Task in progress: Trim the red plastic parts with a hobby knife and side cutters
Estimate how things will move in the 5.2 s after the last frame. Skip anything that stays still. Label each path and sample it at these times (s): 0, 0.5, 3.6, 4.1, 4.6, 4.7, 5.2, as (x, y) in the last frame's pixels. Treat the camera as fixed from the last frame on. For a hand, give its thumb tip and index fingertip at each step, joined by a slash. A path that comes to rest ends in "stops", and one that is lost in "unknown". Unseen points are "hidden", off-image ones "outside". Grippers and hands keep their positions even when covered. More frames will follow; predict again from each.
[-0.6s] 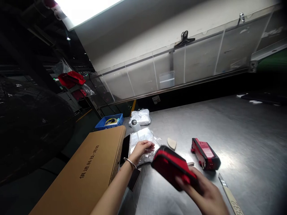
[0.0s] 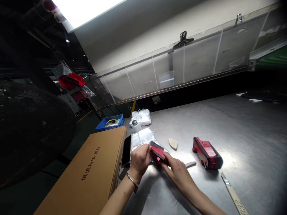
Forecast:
red and black plastic housing: (207, 153) (207, 153) (207, 153) (206, 150) outside outside outside
clear plastic bag: (146, 147) (156, 159) hidden hidden hidden hidden hidden
left hand: (149, 146)/(150, 153) (163, 173)/(168, 178) unknown
right hand: (161, 162)/(157, 157) (161, 165)/(161, 162) unknown

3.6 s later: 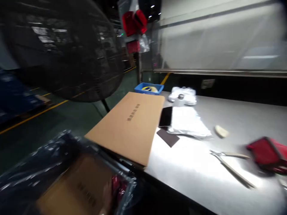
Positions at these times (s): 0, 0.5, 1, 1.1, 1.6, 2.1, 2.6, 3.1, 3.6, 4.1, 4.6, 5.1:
red and black plastic housing: (269, 155) (277, 152) outside outside outside outside outside outside outside outside outside outside
beige-handled side cutters: (230, 162) (230, 162) (230, 162) (230, 162) (230, 162) (230, 162) (230, 162) (230, 162) (230, 162) (230, 162) (230, 162) outside

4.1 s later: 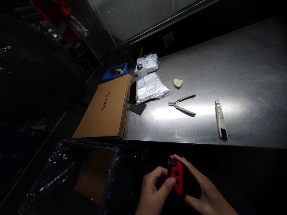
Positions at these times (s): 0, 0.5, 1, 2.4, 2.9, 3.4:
red and black plastic housing: (176, 176) (158, 160) (154, 165) (157, 164) (161, 162) (165, 161)
beige-handled side cutters: (182, 105) (182, 105) (184, 148) (185, 163) (188, 118) (188, 118)
left hand: (175, 177)/(176, 179) (158, 167)/(161, 171) (154, 167)/(158, 170) (156, 170)/(161, 173) unknown
right hand: (182, 189)/(177, 157) (183, 130)/(182, 109) (179, 151)/(176, 137) (191, 167)/(180, 154) (187, 147)/(174, 127) (181, 164)/(174, 149)

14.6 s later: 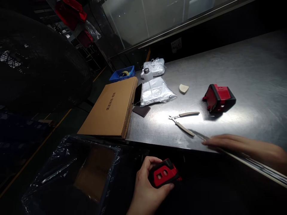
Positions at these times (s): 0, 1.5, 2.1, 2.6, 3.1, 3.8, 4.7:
red and black plastic housing: (165, 174) (187, 165) (169, 124) (158, 101) stops
left hand: (170, 186)/(163, 165) (170, 183)/(173, 165) (164, 93)/(162, 94) (161, 89)/(160, 92) (160, 94)/(162, 97) (162, 89)/(160, 92) (162, 87)/(161, 89)

